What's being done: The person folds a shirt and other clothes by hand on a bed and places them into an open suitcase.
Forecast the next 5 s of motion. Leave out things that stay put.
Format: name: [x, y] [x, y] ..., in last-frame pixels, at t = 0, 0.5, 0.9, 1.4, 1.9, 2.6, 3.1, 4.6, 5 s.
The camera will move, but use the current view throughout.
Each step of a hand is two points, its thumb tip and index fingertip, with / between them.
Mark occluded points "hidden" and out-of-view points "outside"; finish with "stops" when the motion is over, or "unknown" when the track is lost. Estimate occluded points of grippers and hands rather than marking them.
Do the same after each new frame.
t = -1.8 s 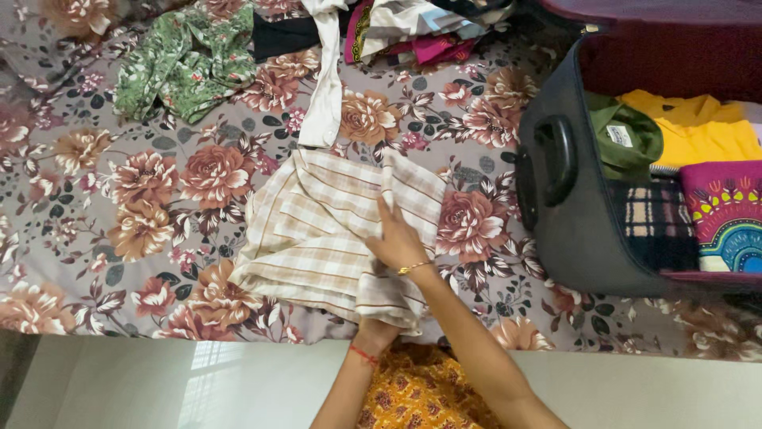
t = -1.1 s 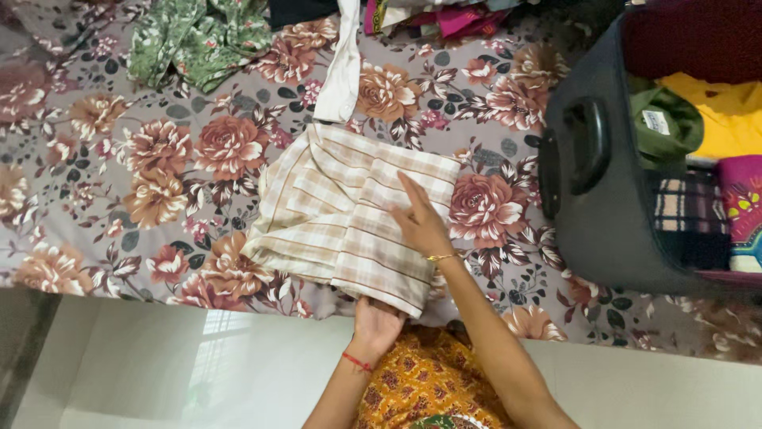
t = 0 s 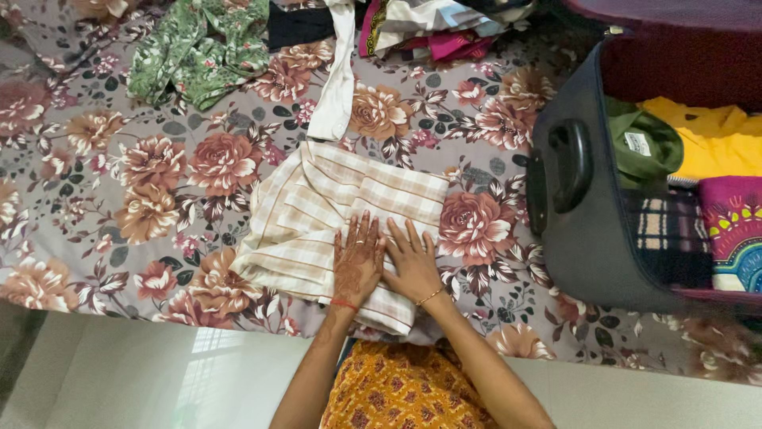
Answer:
white and beige plaid shirt: [345, 232] [343, 235] [342, 231] [309, 213] [293, 217] [295, 218] [286, 214] [394, 210] [394, 209]
left hand: [383, 244]/[375, 218] [379, 242]/[373, 218] [348, 247]/[357, 228] [269, 269]/[303, 247] [279, 267]/[277, 261] [275, 278]/[249, 278] [250, 256]/[253, 251] [354, 255]/[364, 249] [345, 238]/[349, 230]
right hand: [380, 272]/[383, 234] [412, 254]/[429, 225] [406, 251]/[420, 211] [294, 201]/[315, 162] [298, 221]/[295, 178] [331, 246]/[294, 222] [328, 237]/[284, 216] [438, 223]/[417, 225] [448, 209]/[445, 201]

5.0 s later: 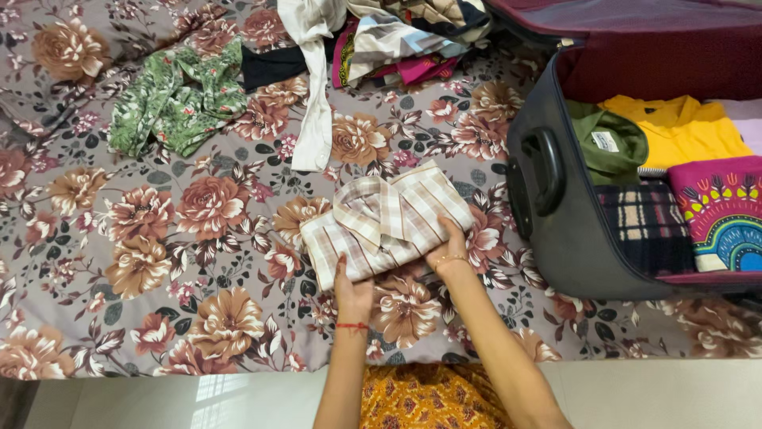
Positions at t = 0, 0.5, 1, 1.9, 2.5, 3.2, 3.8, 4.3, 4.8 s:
white and beige plaid shirt: [386, 224] [392, 246] [394, 256] [393, 249] [400, 246] [394, 243] stops
left hand: [341, 257]/[344, 250] [333, 284]/[337, 274] [316, 295]/[292, 276] [374, 250]/[354, 224] [392, 233]/[392, 216] [326, 236]/[316, 227] [381, 281]/[378, 266] [383, 291]/[381, 279] [383, 278]/[379, 267]
right hand: [439, 217]/[434, 210] [459, 248]/[457, 238] [470, 252]/[487, 248] [403, 229]/[410, 204] [401, 207]/[406, 197] [418, 210]/[422, 190] [402, 271]/[382, 266] [401, 270]/[389, 271] [401, 269]/[394, 268]

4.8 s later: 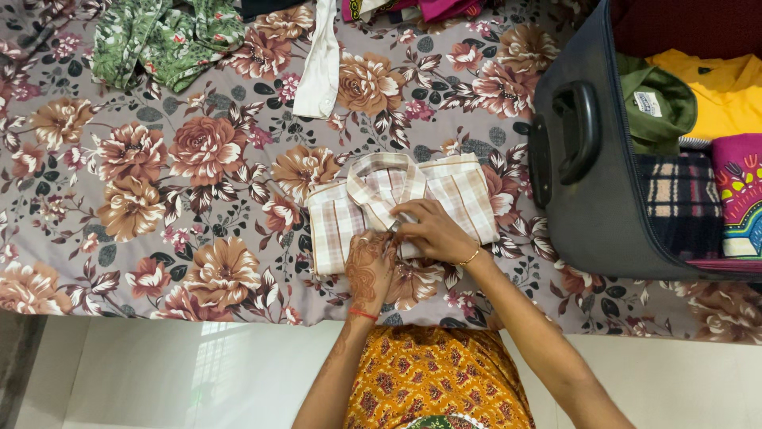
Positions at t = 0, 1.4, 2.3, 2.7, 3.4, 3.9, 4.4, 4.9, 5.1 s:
left hand: [392, 247]/[388, 235] [316, 253]/[306, 246] [372, 202]/[347, 183] [387, 192]/[361, 167] [359, 204]/[330, 183] [328, 207]/[310, 208] [319, 200]/[310, 200] [323, 230]/[307, 234] [327, 230]/[322, 230]
right hand: [412, 239]/[404, 237] [405, 231]/[395, 204] [415, 202]/[427, 168] [401, 195]/[419, 163] [447, 182]/[475, 156] [472, 176]/[480, 173] [472, 169]/[481, 166] [476, 193]/[490, 183] [476, 196]/[476, 202]

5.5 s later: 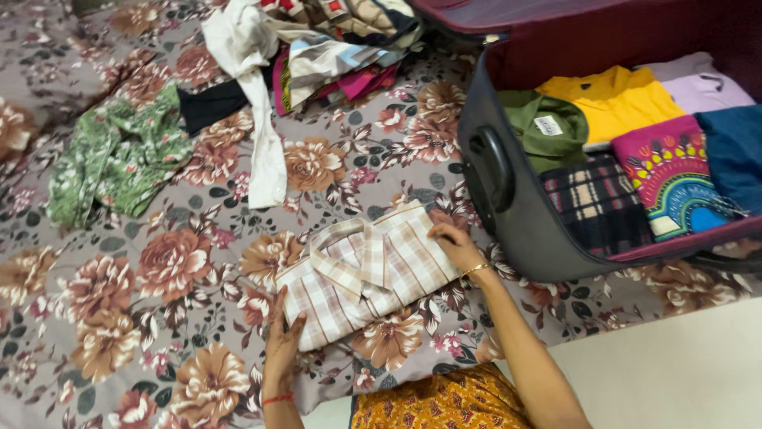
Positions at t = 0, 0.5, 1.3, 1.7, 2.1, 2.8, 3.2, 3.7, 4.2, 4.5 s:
white and beige plaid shirt: [367, 274] [366, 278] [378, 276] [494, 177] [609, 104] [652, 81] [645, 87] [639, 94] [645, 92] [654, 94]
left hand: [304, 314]/[281, 288] [314, 321]/[293, 289] [310, 326]/[290, 278] [449, 216]/[413, 149] [564, 115]/[549, 56] [613, 95]/[598, 53] [613, 102]/[594, 65] [616, 104]/[595, 64] [634, 90]/[624, 60] [659, 125]/[663, 97]
right hand: [436, 240]/[430, 232] [430, 254]/[424, 230] [475, 254]/[467, 217] [642, 164]/[633, 114] [737, 85]/[733, 46] outside [757, 53]/[754, 23] [748, 62]/[745, 36] [746, 58]/[742, 40] [717, 40]/[731, 34]

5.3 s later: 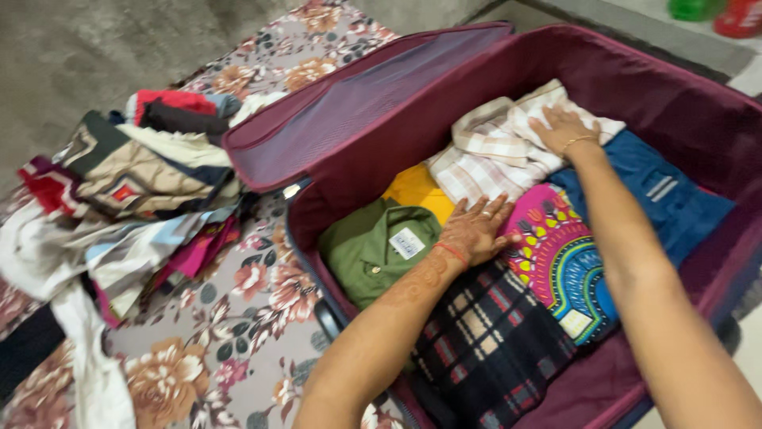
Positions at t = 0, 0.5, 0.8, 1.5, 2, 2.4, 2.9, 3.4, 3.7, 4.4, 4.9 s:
cloth with geometric square pattern: [137, 173] [137, 173] [137, 173] [137, 173] [150, 194] [112, 231] [193, 391] outside outside outside outside
left hand: [521, 241]/[511, 202] [494, 228]/[472, 189] [429, 228]/[399, 188] [225, 296]/[185, 268] [219, 306]/[185, 284] [223, 373]/[185, 366] outside outside outside outside outside
right hand: [531, 124]/[545, 107] [505, 94]/[516, 80] [399, 150]/[407, 113] [206, 263]/[204, 229] [215, 255]/[219, 235] [188, 299]/[180, 289] outside outside outside outside [356, 416]/[342, 386]

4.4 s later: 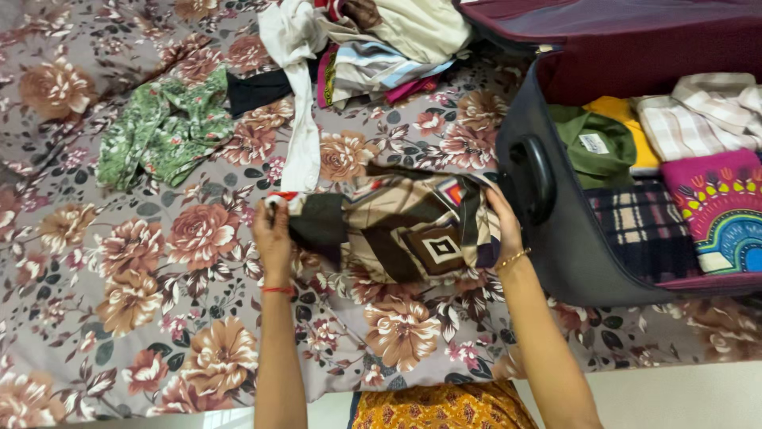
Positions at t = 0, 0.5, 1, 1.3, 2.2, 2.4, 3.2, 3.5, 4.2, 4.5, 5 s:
cloth with geometric square pattern: [399, 226] [373, 229] [370, 224] [357, 251] [323, 228] [308, 166] [326, 234] [324, 240] [325, 241] [345, 222] [383, 212]
left hand: [281, 205]/[283, 204] [241, 238]/[213, 229] [263, 277]/[267, 272] [207, 313]/[203, 306] [83, 275]/[94, 257] [57, 184]/[72, 172] [175, 349]/[171, 331] [175, 373]/[166, 354] [183, 375]/[178, 379] [271, 269]/[272, 275] [470, 247]/[467, 239]
right hand: [491, 193]/[479, 180] [503, 200]/[486, 191] [470, 220]/[471, 199] [507, 224]/[505, 218] [518, 166]/[509, 151] [480, 77]/[474, 66] [490, 233]/[481, 219] [498, 233]/[490, 221] [495, 255]/[500, 240] [496, 253]/[499, 242] [492, 255]/[494, 246]

